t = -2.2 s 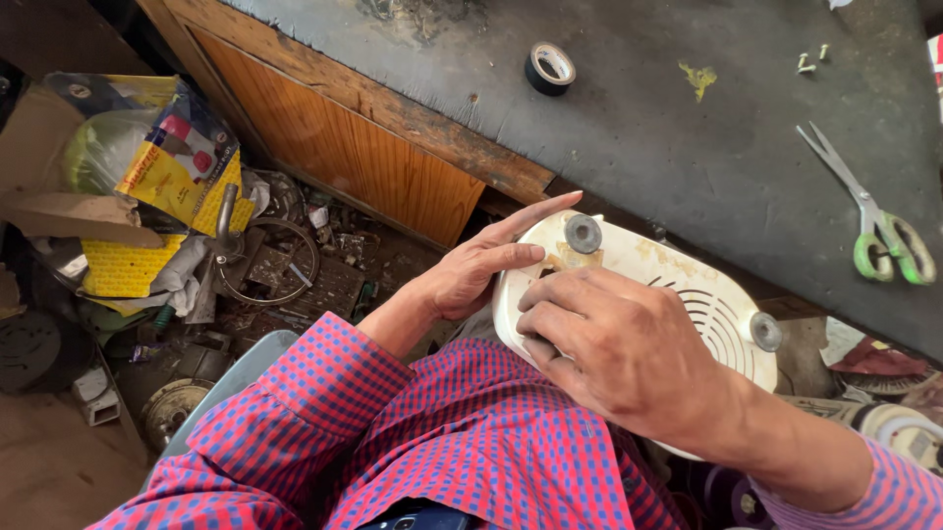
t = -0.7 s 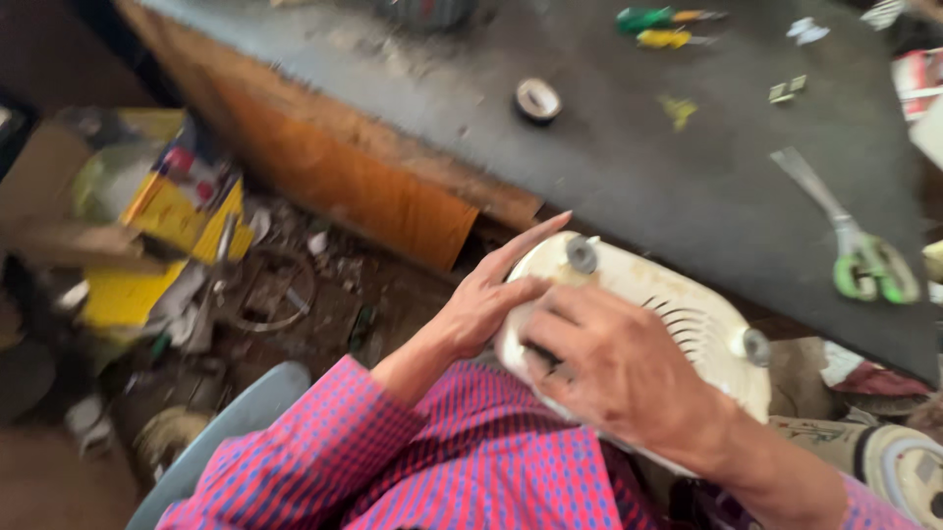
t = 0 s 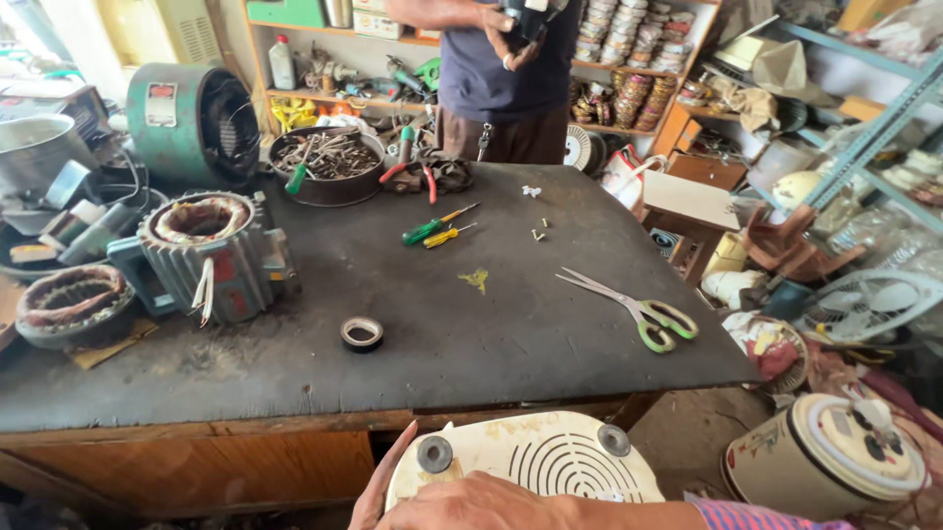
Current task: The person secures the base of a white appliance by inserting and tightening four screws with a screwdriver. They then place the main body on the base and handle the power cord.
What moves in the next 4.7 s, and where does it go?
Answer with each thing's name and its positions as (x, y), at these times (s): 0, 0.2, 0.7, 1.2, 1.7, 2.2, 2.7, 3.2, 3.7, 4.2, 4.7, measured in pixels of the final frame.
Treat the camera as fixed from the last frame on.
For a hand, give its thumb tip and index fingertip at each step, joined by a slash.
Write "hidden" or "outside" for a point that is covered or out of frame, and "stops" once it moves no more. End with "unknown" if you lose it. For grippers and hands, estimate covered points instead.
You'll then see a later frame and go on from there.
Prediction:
white appliance with vented base: (530, 471) (537, 450) (485, 468) (514, 496) (528, 507) (528, 515) (526, 516) outside outside outside outside
green-handled screwdriver: (436, 225) (436, 225) (436, 225) (443, 197) (562, 433) (528, 476) (501, 483) outside outside outside outside
left hand: (428, 484)/(427, 425) (427, 500)/(423, 437) (412, 483)/(416, 419) (405, 507)/(408, 432) (421, 499)/(419, 419) (422, 494)/(416, 417) (423, 494)/(417, 417) (422, 497)/(416, 419) (426, 489)/(418, 419) (428, 502)/(421, 420) (426, 490)/(422, 420)
right hand: outside (427, 523)/(399, 510) (422, 242)/(403, 224) (460, 195)/(453, 182) (565, 447)/(566, 404) (515, 498)/(522, 430) (499, 529)/(496, 430) outside outside/(400, 518) outside outside/(391, 493)

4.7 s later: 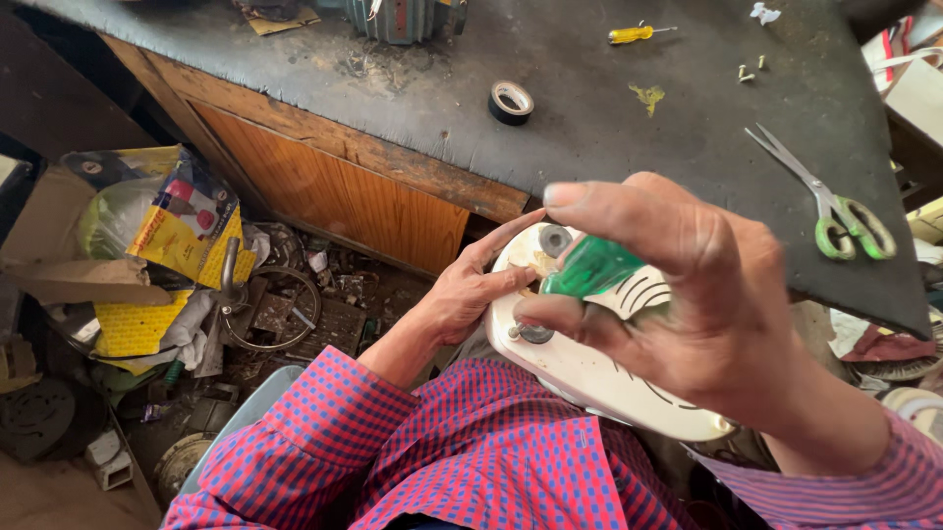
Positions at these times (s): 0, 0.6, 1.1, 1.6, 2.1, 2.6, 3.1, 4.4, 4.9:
white appliance with vented base: (604, 371) (596, 375) (602, 381) (603, 349) (602, 370) (594, 354) (599, 375) (582, 359) (588, 377)
green-handled screwdriver: (582, 274) (575, 298) (588, 298) (589, 283) stops
right hand: (540, 331)/(573, 201) (561, 345)/(578, 244) (550, 339)/(591, 226) (572, 331)/(564, 223) (560, 318)/(607, 210) (569, 319)/(587, 218) (567, 342)/(581, 241) (572, 331)/(569, 224) (579, 344)/(600, 237)

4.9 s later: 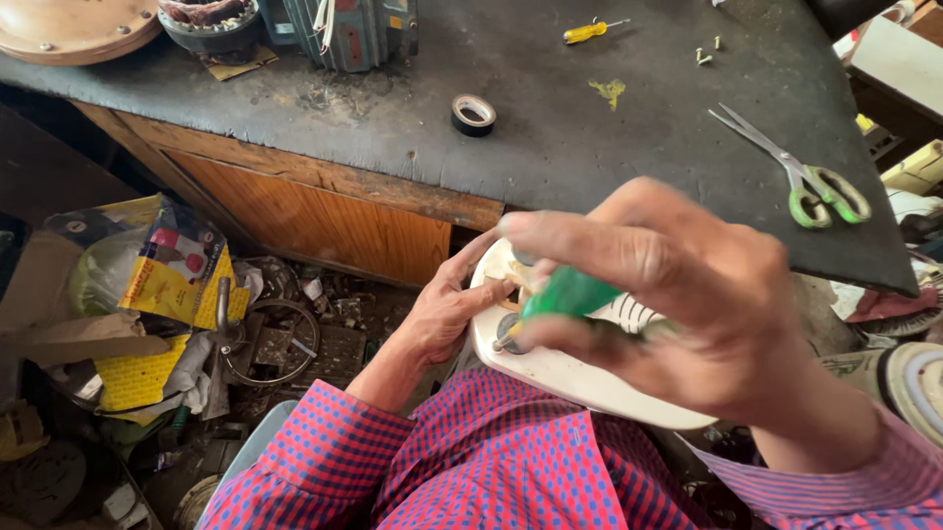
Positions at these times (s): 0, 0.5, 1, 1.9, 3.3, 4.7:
white appliance with vented base: (582, 375) (570, 364) (572, 374) (577, 349) (575, 359) (611, 363)
green-handled screwdriver: (557, 299) (562, 301) (564, 335) (547, 310) (547, 288) (548, 315)
right hand: (552, 355)/(553, 255) (560, 348)/(558, 248) (522, 365)/(486, 256) (522, 351)/(535, 237) (552, 337)/(529, 229) (535, 347)/(501, 317)

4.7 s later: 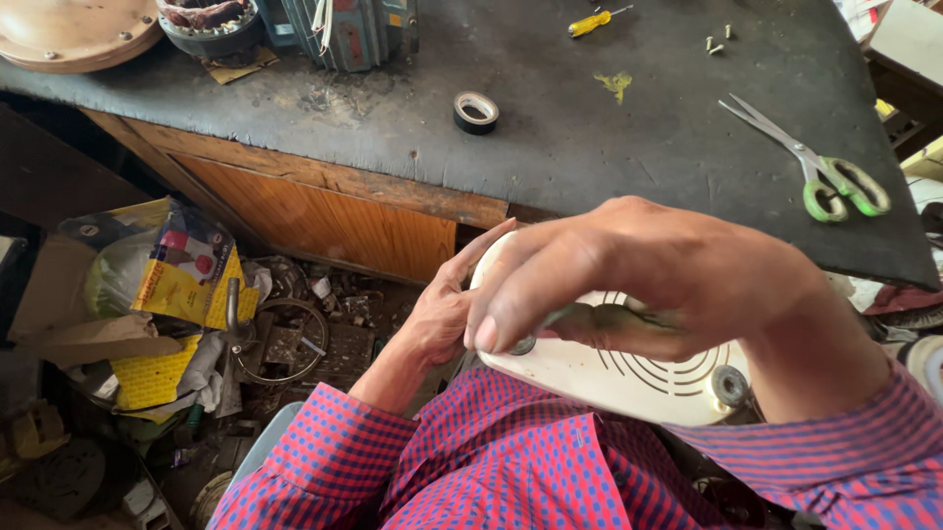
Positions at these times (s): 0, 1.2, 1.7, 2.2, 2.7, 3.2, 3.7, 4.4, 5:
white appliance with vented base: (619, 361) (608, 332) (600, 311) (590, 308) (585, 285) (596, 277) (655, 291) (626, 291) (629, 347)
green-handled screwdriver: (553, 317) (698, 141) (714, 116) stops
small metal screw: (716, 49) (716, 49) (716, 49) (719, 46) (696, 157) (675, 256) (682, 252) (684, 248) (706, 258)
left hand: (516, 288)/(514, 226) (500, 321)/(504, 251) (512, 244)/(520, 228) (489, 227)/(512, 232) (499, 242)/(514, 247) (495, 280)/(502, 232) (615, 307)/(627, 230) (641, 314)/(679, 247) (643, 340)/(650, 250)
right hand: (538, 353)/(501, 327) (724, 179)/(730, 164) (735, 88)/(735, 77) (714, 42)/(722, 39) (722, 165)/(713, 153) (691, 249)/(682, 244) (700, 244)/(694, 237) (699, 238)/(690, 239) (723, 277)/(723, 264)

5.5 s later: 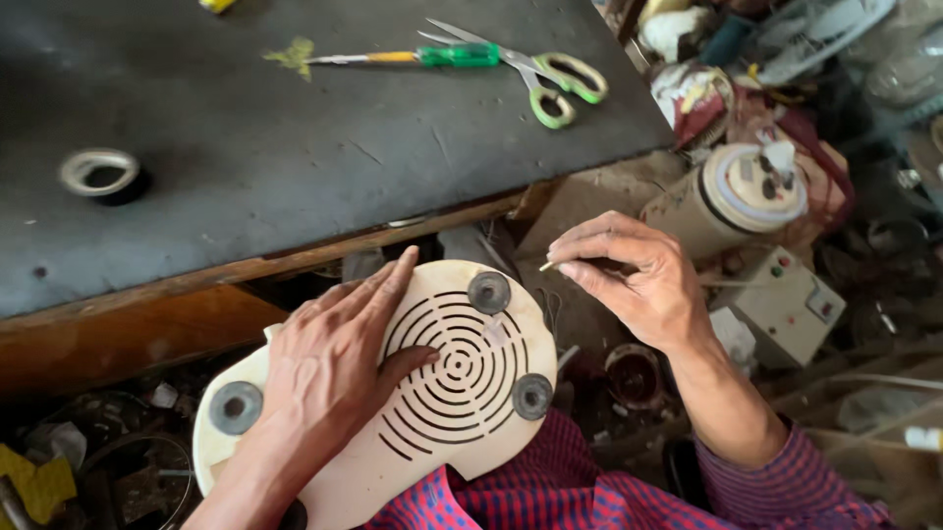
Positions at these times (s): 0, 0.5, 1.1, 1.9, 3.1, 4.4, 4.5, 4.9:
white appliance with vented base: (386, 405) (389, 411) (407, 379) (417, 375) (382, 378) (380, 371) (379, 370) (374, 354)
small metal screw: (548, 265) (545, 278) (540, 294) (495, 273) hidden hidden hidden hidden
left hand: (436, 352)/(407, 239) (436, 365)/(410, 238) (444, 377)/(416, 263) (447, 390)/(434, 268) (535, 410)/(521, 332) (505, 431)/(490, 425) (506, 432)/(494, 426) (491, 386)/(480, 369)
right hand: (572, 275)/(563, 261) (548, 305)/(514, 277) (535, 319)/(515, 303) (514, 294)/(498, 256) (514, 289)/(502, 269) (559, 308)/(532, 286) (559, 311)/(537, 290) (542, 310)/(520, 291)

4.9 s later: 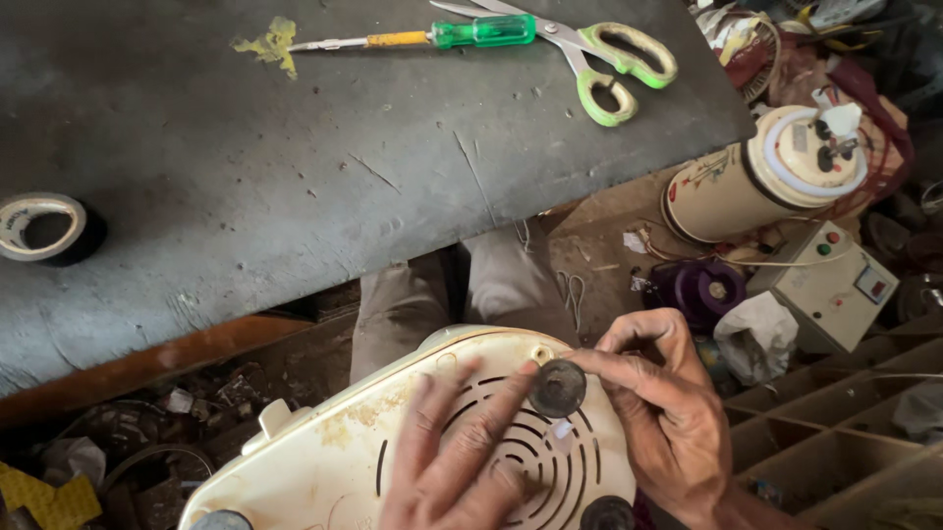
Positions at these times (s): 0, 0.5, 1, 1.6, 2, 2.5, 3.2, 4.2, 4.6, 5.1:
white appliance with vented base: (405, 449) (418, 451) (425, 445) (429, 444) (426, 451) (422, 458) (418, 466) (390, 477) (395, 465) (400, 446)
green-handled screwdriver: (421, 37) (421, 37) (421, 37) (421, 37) (421, 37) (421, 37) (421, 37) (413, 28) (530, 14) (760, 268)
small metal screw: hidden (579, 356) (594, 371) (596, 362) (560, 363) (554, 362) (544, 361) hidden hidden (534, 334)
left hand: (550, 491)/(535, 467) (515, 452)/(493, 302) (534, 434)/(495, 299) (539, 442)/(493, 301) (540, 448)/(494, 308) (532, 451)/(486, 303) (538, 449)/(457, 286) (509, 421)/(550, 327) (526, 475)/(556, 394) (540, 466)/(548, 414)
right hand: (603, 377)/(577, 356) (586, 383)/(567, 366) (570, 399)/(560, 377) (569, 399)/(570, 378) (580, 368)/(577, 333) (575, 396)/(527, 352) (567, 382)/(523, 312) (475, 42)/(445, 13) (565, 26)/outside (914, 262)/(856, 218)

